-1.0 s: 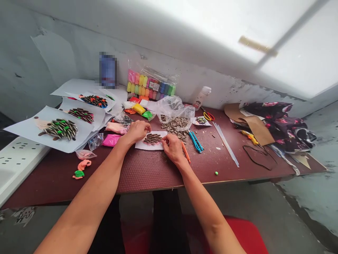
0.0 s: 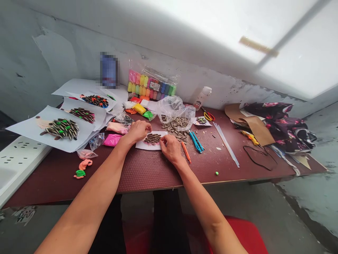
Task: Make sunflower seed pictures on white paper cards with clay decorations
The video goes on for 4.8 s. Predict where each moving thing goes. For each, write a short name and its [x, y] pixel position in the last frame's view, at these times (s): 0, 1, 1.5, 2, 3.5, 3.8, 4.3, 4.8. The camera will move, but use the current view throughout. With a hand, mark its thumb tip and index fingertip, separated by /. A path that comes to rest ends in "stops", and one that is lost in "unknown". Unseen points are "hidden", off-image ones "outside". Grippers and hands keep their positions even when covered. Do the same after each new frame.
right hand: [162, 141]/[160, 142] [169, 133]/[166, 133] [171, 133]/[170, 133] [168, 137]/[166, 137] [162, 143]/[161, 145] [162, 143]/[161, 145] [173, 139]/[169, 138] [181, 138]/[178, 138]

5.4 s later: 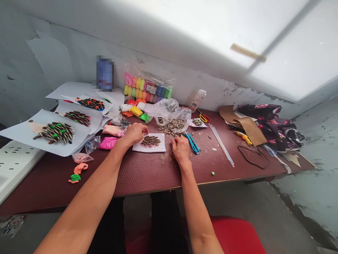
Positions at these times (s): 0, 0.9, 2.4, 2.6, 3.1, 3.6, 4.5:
right hand: [174, 139]/[172, 142] [176, 143]/[178, 138] [180, 139]/[177, 135] [176, 139]/[176, 133] [177, 140]/[172, 135] [168, 135]/[165, 135] [168, 135]/[168, 135]

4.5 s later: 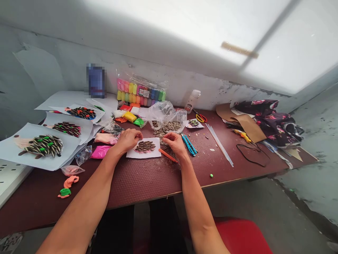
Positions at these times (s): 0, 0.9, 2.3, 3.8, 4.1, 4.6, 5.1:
right hand: [162, 139]/[163, 139] [163, 141]/[159, 137] [157, 148]/[155, 151] [168, 144]/[165, 144] stops

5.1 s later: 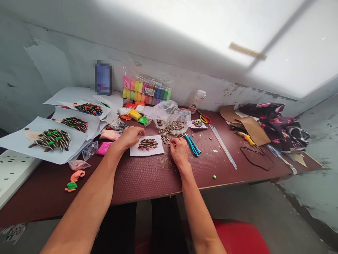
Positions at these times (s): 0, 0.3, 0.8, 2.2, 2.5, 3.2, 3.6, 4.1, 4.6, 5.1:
left hand: [140, 134]/[143, 136] [139, 133]/[143, 136] [139, 133]/[143, 136] [139, 134]/[143, 135] [139, 134]/[144, 135] [139, 134]/[144, 135] [139, 134]/[143, 135] [140, 134]/[143, 135] [138, 128]/[142, 129] [133, 137]/[137, 139]
right hand: [171, 142]/[169, 143] [170, 137]/[167, 137] [167, 135]/[166, 136] [154, 148]/[152, 150] [153, 147]/[151, 150] [160, 145]/[157, 147] [167, 144]/[164, 145] [170, 144]/[167, 144] [165, 143]/[163, 142] [166, 140]/[166, 141]

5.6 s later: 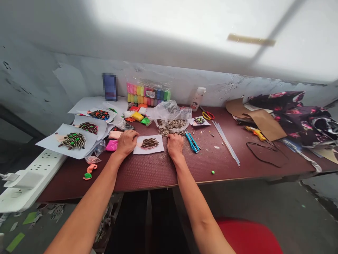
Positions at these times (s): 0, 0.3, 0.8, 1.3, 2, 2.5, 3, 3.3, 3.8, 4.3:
left hand: [136, 136]/[139, 137] [137, 135]/[139, 137] [132, 132]/[135, 132] [126, 136]/[132, 136] [126, 138]/[132, 137] [123, 137]/[128, 133] [120, 134]/[124, 131] [123, 134]/[127, 130] [126, 140]/[133, 139] [124, 131]/[129, 129]

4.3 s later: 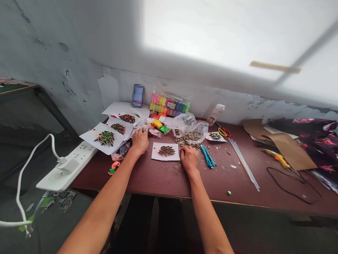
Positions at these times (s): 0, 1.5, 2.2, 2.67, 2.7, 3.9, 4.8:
small clear bag of black clay: [144, 128] [154, 130] [160, 133] [161, 135] [161, 135] [162, 136] [158, 136]
left hand: [144, 136]/[148, 135] [150, 128]/[150, 126] [163, 131]/[161, 131] [163, 131]/[162, 135] [163, 131]/[162, 135] [163, 136]/[162, 133] [163, 139]/[162, 135]
right hand: [183, 150]/[181, 150] [164, 130]/[163, 129] [168, 130]/[165, 134] [168, 135]/[167, 136] [168, 135]/[167, 136] [168, 140]/[161, 138] [160, 140]/[159, 139]

